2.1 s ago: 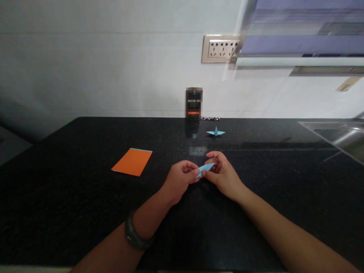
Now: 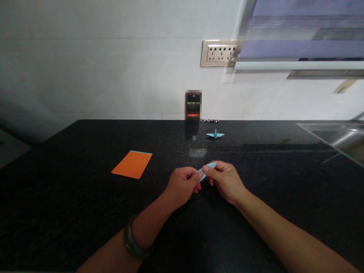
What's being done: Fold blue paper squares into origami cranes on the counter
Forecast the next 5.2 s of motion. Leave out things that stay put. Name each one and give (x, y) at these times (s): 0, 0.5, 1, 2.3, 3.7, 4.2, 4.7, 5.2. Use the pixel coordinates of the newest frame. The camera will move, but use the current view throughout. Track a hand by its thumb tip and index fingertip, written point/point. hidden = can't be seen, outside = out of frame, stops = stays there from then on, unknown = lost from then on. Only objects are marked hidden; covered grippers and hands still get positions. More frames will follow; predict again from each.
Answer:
partly folded blue origami paper: (205, 170) (197, 171) (198, 168) (197, 176) (198, 171) (199, 173) (199, 171) (199, 169)
left hand: (205, 173)/(203, 183) (193, 161)/(193, 166) (199, 166)/(200, 171) (200, 169)/(201, 176) (199, 167)/(201, 171) (200, 167)/(202, 173) (200, 166)/(201, 171) (201, 169)/(199, 172)
right hand: (204, 167)/(205, 173) (200, 174)/(202, 174) (201, 171)/(202, 177) (204, 183)/(195, 177) (206, 178)/(200, 178) (205, 177)/(199, 175) (205, 173)/(203, 174) (200, 172)/(202, 175)

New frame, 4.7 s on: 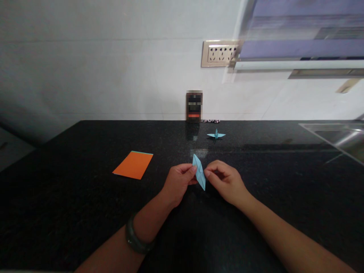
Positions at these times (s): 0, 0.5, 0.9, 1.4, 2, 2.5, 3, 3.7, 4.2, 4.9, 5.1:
partly folded blue origami paper: (200, 172) (200, 170) (201, 168) (202, 168) (200, 169) (199, 169) (199, 168) (198, 168) (198, 168) (197, 165) (197, 163)
left hand: (200, 167)/(202, 172) (202, 170)/(200, 173) (200, 170)/(198, 168) (201, 172)/(199, 171) (201, 172)/(199, 172) (197, 173)/(198, 172) (199, 173)/(199, 175) (198, 173)/(197, 178) (197, 173)/(197, 177) (196, 172)/(199, 174) (199, 170)/(199, 172)
right hand: (206, 174)/(204, 175) (201, 173)/(203, 176) (203, 173)/(205, 176) (204, 172)/(205, 176) (203, 173)/(203, 174) (204, 174)/(200, 175) (204, 172)/(202, 172) (205, 172)/(203, 174) (204, 172)/(203, 175) (203, 174)/(198, 174) (204, 175)/(195, 173)

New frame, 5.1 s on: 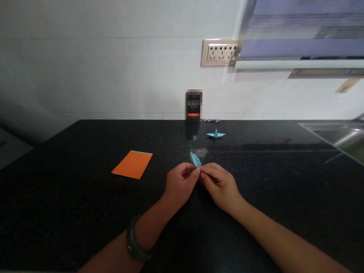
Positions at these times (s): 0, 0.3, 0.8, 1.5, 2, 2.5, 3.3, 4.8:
partly folded blue origami paper: (197, 162) (197, 165) (200, 169) (200, 168) (202, 168) (201, 168) (203, 169) (206, 172)
left hand: (199, 169)/(199, 171) (197, 168)/(197, 172) (200, 172)/(202, 170) (200, 171)/(201, 170) (200, 171)/(202, 171) (199, 170)/(201, 173) (205, 173)/(204, 176) (207, 181)/(204, 186)
right hand: (203, 174)/(195, 172) (203, 176)/(200, 176) (207, 173)/(204, 175) (206, 174)/(203, 174) (207, 173)/(207, 172) (204, 171)/(207, 164) (204, 171)/(204, 172) (204, 169)/(210, 178)

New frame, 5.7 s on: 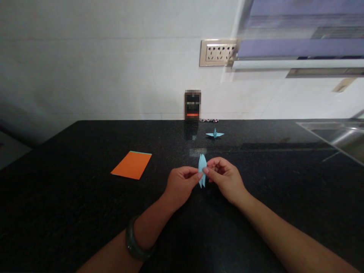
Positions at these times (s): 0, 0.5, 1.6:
right hand: (204, 169)/(208, 167) (205, 172)/(206, 171) (211, 178)/(200, 179)

